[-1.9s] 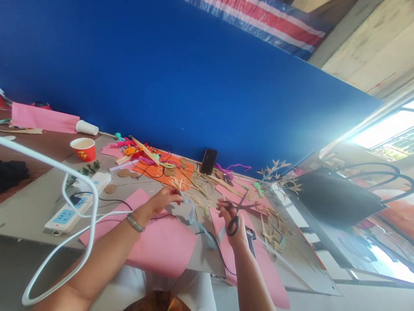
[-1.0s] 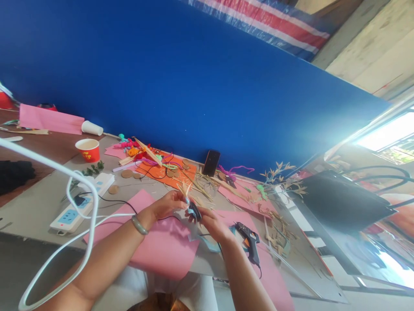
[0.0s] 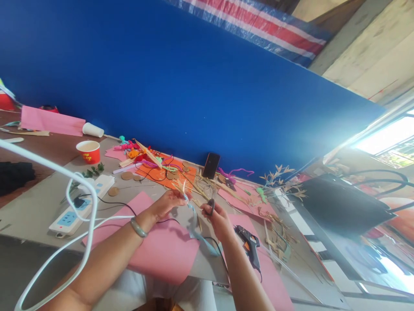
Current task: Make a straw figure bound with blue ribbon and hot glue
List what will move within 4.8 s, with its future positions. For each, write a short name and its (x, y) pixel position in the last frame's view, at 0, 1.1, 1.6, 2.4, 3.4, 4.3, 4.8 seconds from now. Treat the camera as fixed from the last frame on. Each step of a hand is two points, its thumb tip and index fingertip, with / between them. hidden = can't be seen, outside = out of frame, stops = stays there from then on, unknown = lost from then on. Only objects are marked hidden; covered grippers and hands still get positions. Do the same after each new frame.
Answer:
black-handled scissors: (210, 206) (200, 230) (199, 229) (200, 229) (200, 230) (198, 229) (204, 213)
light blue ribbon strip: (193, 224) (194, 212) (194, 210) (194, 210) (195, 210) (194, 214) (182, 222)
right hand: (206, 206)/(204, 207) (197, 238)/(205, 239) (196, 237)/(205, 238) (195, 238)/(206, 241) (191, 239)/(205, 238) (188, 235)/(203, 235) (200, 220)/(207, 223)

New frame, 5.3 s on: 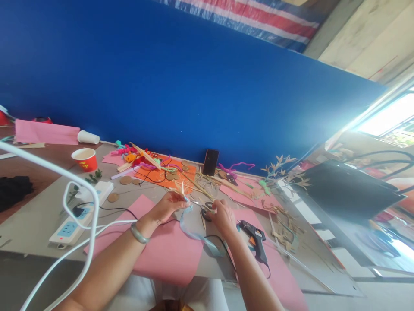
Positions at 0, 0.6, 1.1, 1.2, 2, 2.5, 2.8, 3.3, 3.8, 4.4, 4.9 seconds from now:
small straw figure: (184, 192) (184, 195) (184, 195) (186, 194) (189, 192) (194, 189) stops
right hand: (211, 212)/(212, 210) (193, 210)/(192, 211) (196, 208)/(193, 210) (194, 209)/(192, 209) (193, 205)/(193, 210) (195, 204)/(192, 208) (191, 205)/(190, 212) (192, 204)/(189, 210) (192, 203)/(188, 210) (193, 204)/(188, 215) (194, 205)/(193, 212)

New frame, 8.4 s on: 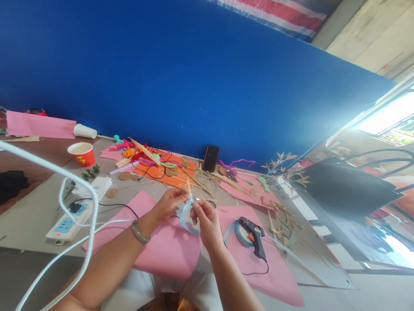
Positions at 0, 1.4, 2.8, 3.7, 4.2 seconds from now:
black hot glue gun: (254, 233) (274, 230) (209, 214) (210, 215) hidden
right hand: (195, 203)/(194, 208) (262, 235)/(263, 234) (204, 221)/(208, 242) (204, 222)/(204, 238) unknown

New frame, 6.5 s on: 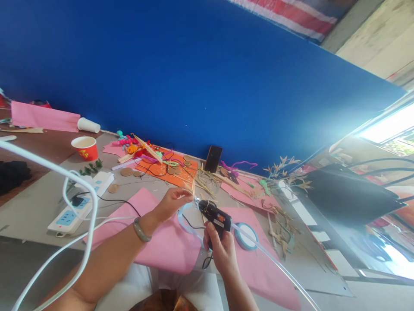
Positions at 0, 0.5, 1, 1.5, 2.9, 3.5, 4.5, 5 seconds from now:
small straw figure: (193, 192) (195, 192) (194, 192) (194, 192) (190, 188) (185, 184) (182, 182) (182, 182)
black hot glue gun: (216, 217) (216, 216) (215, 215) (222, 218) (223, 219) (254, 221) (254, 230) (254, 230)
left hand: (194, 198)/(193, 200) (195, 200)/(193, 203) (195, 201)/(193, 202) (195, 201)/(195, 202) (190, 192)/(189, 195) (188, 188)/(185, 192) (186, 186)/(183, 190) (185, 185)/(183, 188)
right hand: (209, 221)/(205, 235) (210, 222)/(206, 232) (213, 220)/(208, 229) (218, 222)/(212, 229) (218, 224)/(213, 229) (249, 225)/(250, 228) (221, 214)/(223, 215) (186, 195)/(189, 196)

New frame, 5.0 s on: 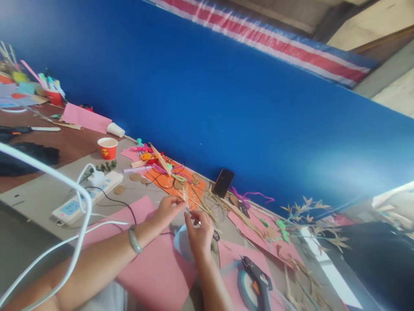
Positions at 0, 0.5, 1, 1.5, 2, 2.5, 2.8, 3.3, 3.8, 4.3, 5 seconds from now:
small straw figure: (186, 199) (193, 200) (191, 200) (191, 200) (195, 202) (193, 201) (192, 202) (191, 203) (189, 202) stops
left hand: (188, 203)/(186, 206) (187, 204)/(189, 206) (191, 210)/(189, 210) (191, 210)/(190, 211) (192, 212)/(190, 210) (192, 210)/(190, 210) (192, 210)/(190, 211) (192, 210)/(189, 211) (190, 209)/(187, 211) (188, 209)/(187, 212) unknown
right hand: (187, 213)/(190, 215) (191, 212)/(189, 219) (193, 215)/(192, 219) (193, 216)/(191, 220) (193, 217)/(190, 223) (197, 217)/(194, 221) (197, 218)/(194, 223) (194, 218)/(192, 224) stops

